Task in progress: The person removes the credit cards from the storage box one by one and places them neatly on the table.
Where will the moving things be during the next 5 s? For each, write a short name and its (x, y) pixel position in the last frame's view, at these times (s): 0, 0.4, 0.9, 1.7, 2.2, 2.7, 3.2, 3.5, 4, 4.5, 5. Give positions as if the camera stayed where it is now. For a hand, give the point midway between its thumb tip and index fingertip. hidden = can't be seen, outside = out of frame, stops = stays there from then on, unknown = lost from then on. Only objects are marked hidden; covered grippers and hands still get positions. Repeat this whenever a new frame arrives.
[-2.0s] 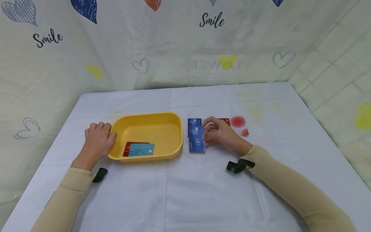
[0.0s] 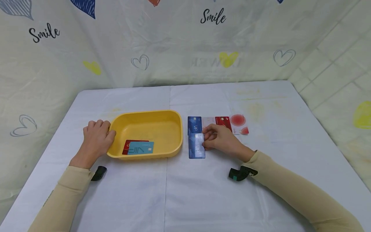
right hand: (207, 139) (207, 140) (207, 140) (206, 143) (207, 141) (206, 134) (200, 124) (195, 120) (183, 115) (171, 112) (159, 112)

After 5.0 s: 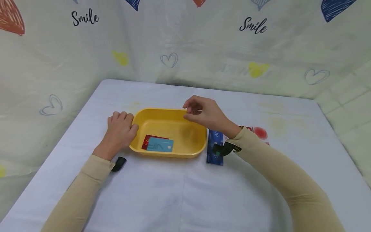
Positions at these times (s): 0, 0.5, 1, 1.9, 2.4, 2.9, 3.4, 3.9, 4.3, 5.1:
right hand: (190, 113) (182, 110) (175, 109) (169, 110) (167, 114) (164, 122) (163, 129) (163, 134) (163, 136) (164, 141)

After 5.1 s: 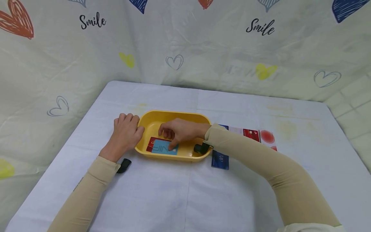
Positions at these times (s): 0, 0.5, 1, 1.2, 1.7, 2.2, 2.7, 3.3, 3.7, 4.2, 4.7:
teal VIP card: (165, 147) (165, 147) (165, 147) (165, 147) (166, 147) (166, 147) (166, 147) (168, 148) (170, 148) (172, 148) (173, 146)

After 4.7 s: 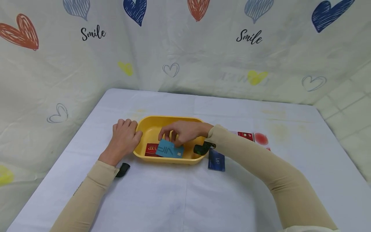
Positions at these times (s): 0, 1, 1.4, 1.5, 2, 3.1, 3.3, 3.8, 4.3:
teal VIP card: (170, 149) (173, 147) (173, 143) (174, 143) (178, 138) (191, 132) (194, 132) (199, 131) (206, 132)
right hand: (172, 144) (175, 141) (177, 136) (177, 135) (183, 130) (198, 124) (200, 124) (207, 124) (215, 126)

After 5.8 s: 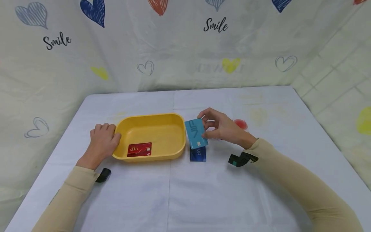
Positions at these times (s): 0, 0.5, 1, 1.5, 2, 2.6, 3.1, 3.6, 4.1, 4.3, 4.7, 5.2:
teal VIP card: (197, 133) (201, 136) (204, 138) (206, 140) (207, 140) (212, 141) (213, 142) (213, 144) (214, 146) (214, 148) stops
right hand: (205, 126) (210, 130) (213, 132) (215, 133) (216, 134) (220, 136) (222, 138) (223, 139) (224, 142) (223, 144) stops

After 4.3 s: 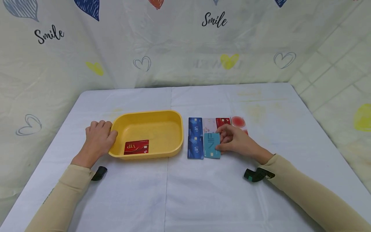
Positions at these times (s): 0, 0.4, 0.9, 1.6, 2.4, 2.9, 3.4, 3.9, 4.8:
right hand: (221, 141) (221, 142) (222, 143) (222, 141) (216, 130) (208, 122) (197, 115) (186, 110) (164, 110)

